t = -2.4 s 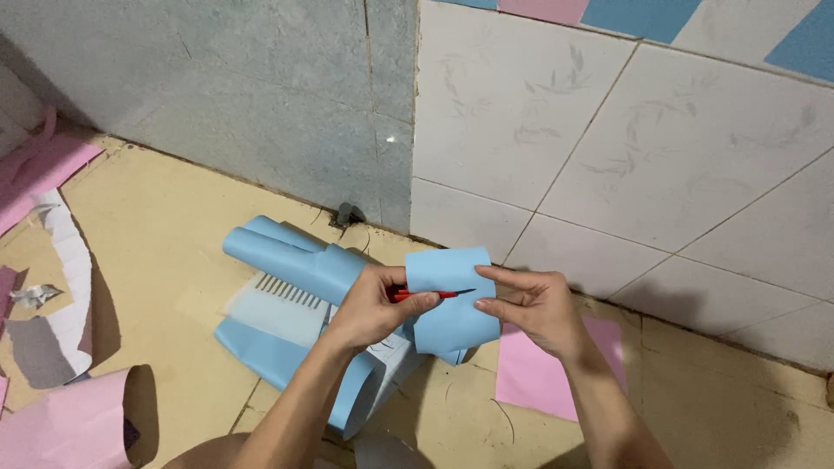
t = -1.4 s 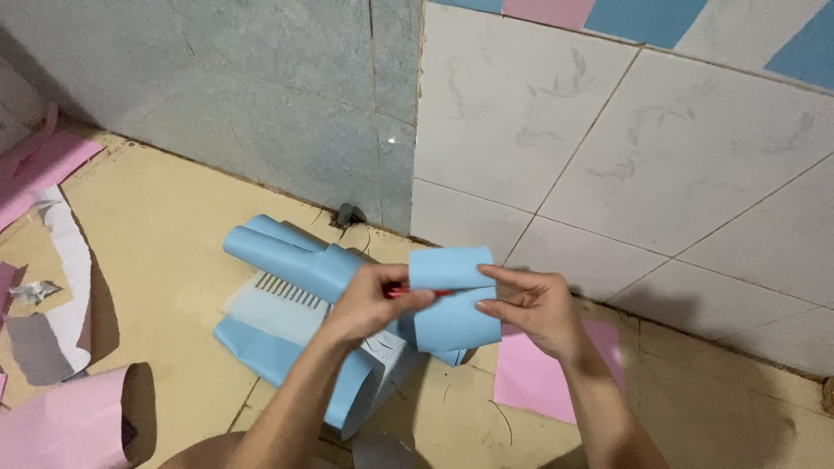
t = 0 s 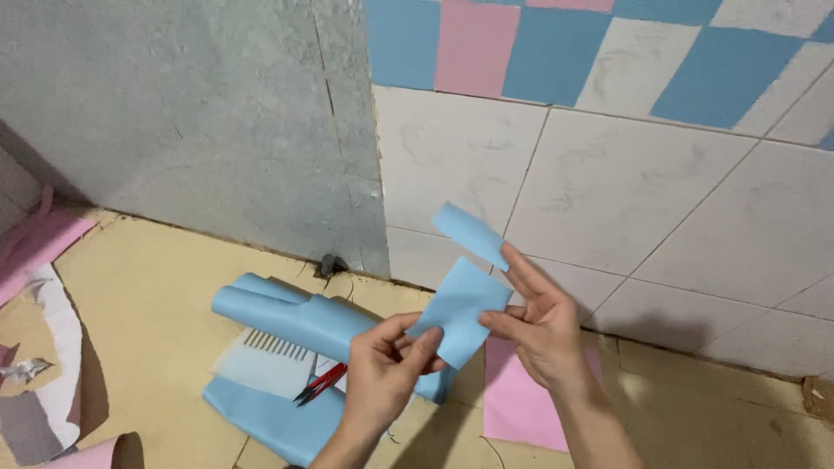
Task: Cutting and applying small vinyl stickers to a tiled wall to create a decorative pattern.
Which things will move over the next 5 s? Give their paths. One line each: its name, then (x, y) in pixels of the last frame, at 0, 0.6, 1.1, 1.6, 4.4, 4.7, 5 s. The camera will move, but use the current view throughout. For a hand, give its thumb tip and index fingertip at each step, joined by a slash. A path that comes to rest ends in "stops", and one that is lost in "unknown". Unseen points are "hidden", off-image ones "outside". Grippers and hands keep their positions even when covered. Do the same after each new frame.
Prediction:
blue vinyl rectangle: (461, 310) (604, 188) (618, 146) (628, 135) (753, 83) outside outside
narrow blue vinyl strip: (470, 234) (624, 267) hidden hidden hidden hidden hidden
left hand: (435, 339)/(438, 321) (578, 200)/(571, 203) (594, 164)/(580, 174) (607, 154)/(588, 117) unknown
right hand: (488, 323)/(506, 252) (664, 284)/(664, 272) (625, 183)/(614, 163) (617, 189)/(630, 144) (751, 99)/(763, 81) outside outside

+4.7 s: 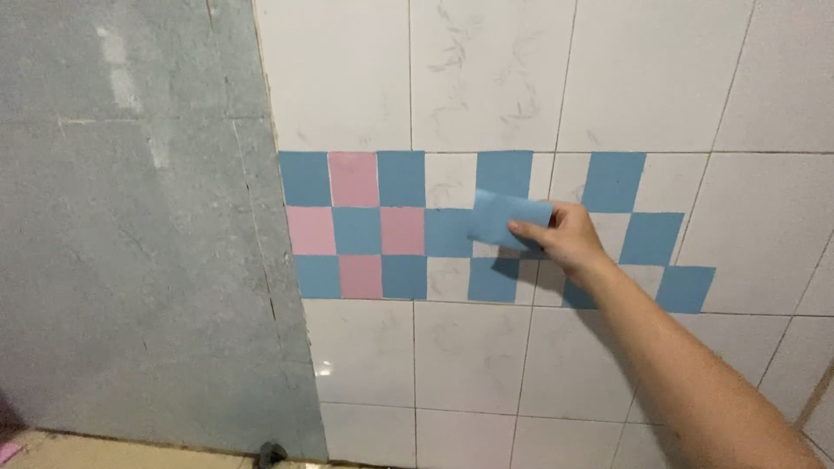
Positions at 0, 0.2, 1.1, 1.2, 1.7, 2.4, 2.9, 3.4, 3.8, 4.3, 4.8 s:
blue vinyl rectangle: (511, 220) (510, 167) (461, 130) (463, 129) (471, 119) (463, 126) (488, 106) (458, 122) (465, 124) stops
right hand: (509, 228)/(518, 222) (510, 175)/(523, 168) (480, 166)/(476, 144) (476, 165)/(478, 140) (477, 147)/(479, 112) (470, 151)/(476, 110) (510, 100)/(529, 94) (478, 148)/(475, 136) (477, 145)/(482, 139) (474, 149)/(482, 131) (478, 145)/(468, 112)

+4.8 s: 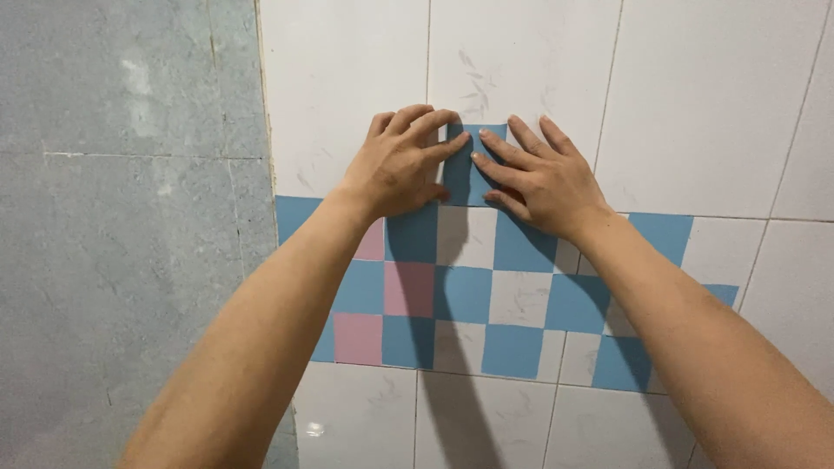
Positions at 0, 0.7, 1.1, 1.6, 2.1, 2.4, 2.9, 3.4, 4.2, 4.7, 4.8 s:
blue vinyl rectangle: (473, 165) (472, 162) (469, 163) (472, 160) (474, 158) (473, 160) (475, 163) (474, 174) (469, 220) stops
left hand: (446, 190)/(467, 140) (453, 186)/(452, 127) (453, 188)/(451, 128) (452, 187)/(456, 127) (452, 188)/(455, 130) (451, 190)/(455, 132) (452, 193)/(459, 134) (450, 198)/(455, 147) (447, 247)/(451, 195) (454, 253)/(456, 182) (453, 254)/(455, 181)
right hand: (484, 192)/(473, 158) (493, 183)/(477, 147) (480, 194)/(480, 140) (489, 180)/(485, 135) (482, 191)/(486, 144) (497, 179)/(491, 148) (484, 191)/(480, 155) (481, 200)/(482, 172) (479, 241)/(478, 221) (489, 252)/(485, 228) (489, 252)/(484, 228)

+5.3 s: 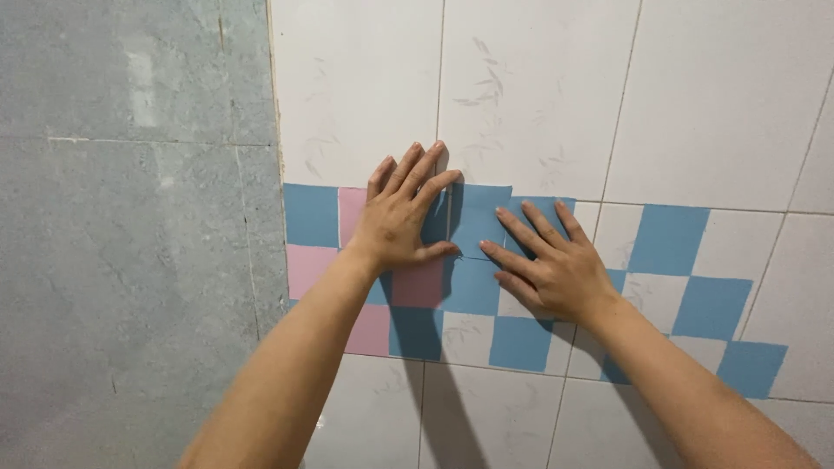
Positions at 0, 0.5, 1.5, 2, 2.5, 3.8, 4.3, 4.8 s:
blue vinyl rectangle: (478, 221) (475, 221) (446, 344) outside outside outside (460, 409) (414, 415)
left hand: (459, 249)/(459, 171) (454, 231)/(460, 173) (418, 350)/(399, 361) unknown
right hand: (498, 272)/(482, 244) (491, 248)/(490, 240) (518, 262)/(533, 207) (529, 260)/(541, 196) outside (562, 236)/(568, 197) (547, 246)/(552, 204) (458, 387)/(439, 351)

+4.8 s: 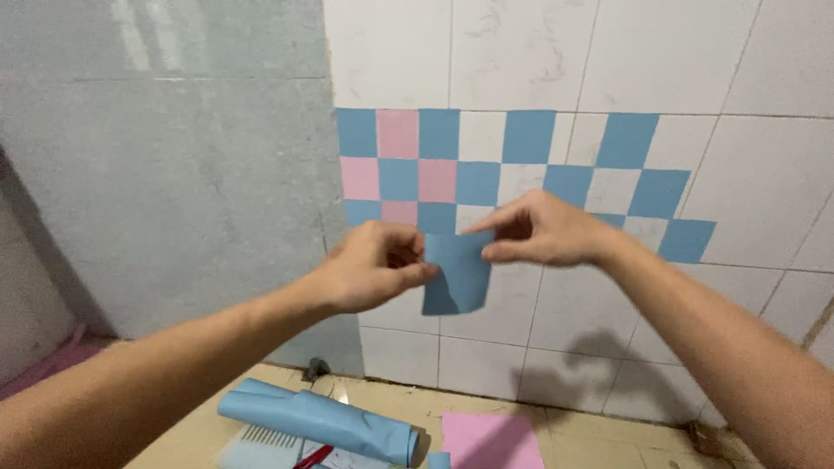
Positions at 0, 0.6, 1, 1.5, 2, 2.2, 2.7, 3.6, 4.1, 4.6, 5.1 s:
blue vinyl rectangle: (456, 272) (422, 312) (426, 316) (429, 332) (458, 315) (459, 310) (441, 294) (490, 272) (485, 268) (482, 274) (482, 276)
red thread snips: (313, 457) (313, 457) outside outside (385, 320) (394, 319) (413, 331) (333, 351) (369, 340) (357, 338) (354, 340)
left hand: (427, 277)/(417, 280) (402, 309)/(398, 314) (362, 450)/(353, 456) outside (386, 335)/(377, 338) (415, 340)/(405, 334) (430, 329)/(423, 307) (417, 295)/(429, 293) (430, 325)/(447, 305) (426, 321)/(440, 304) (426, 321)/(439, 306)
right hand: (484, 255)/(470, 237) (424, 334)/(438, 334) (433, 328)/(441, 323) (441, 337)/(448, 290) (452, 315)/(466, 298) (454, 312)/(466, 296) (431, 300)/(446, 283) (454, 293)/(479, 259) (464, 293)/(473, 260) (461, 301)/(470, 269) (459, 304)/(469, 271)

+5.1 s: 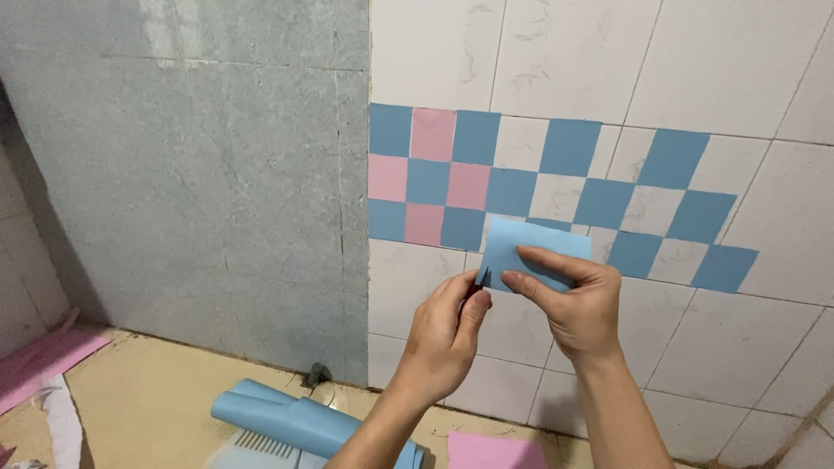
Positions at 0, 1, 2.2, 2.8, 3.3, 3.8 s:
blue vinyl rectangle: (536, 258) (528, 262) (515, 271) (511, 275) (514, 273) (518, 270)
red thread snips: (478, 285) (473, 283) (466, 279) stops
left hand: (485, 295)/(494, 284) (477, 293)/(486, 281) (469, 289)/(480, 279) stops
right hand: (510, 284)/(522, 253) (503, 287)/(513, 258) (491, 297)/(498, 269) stops

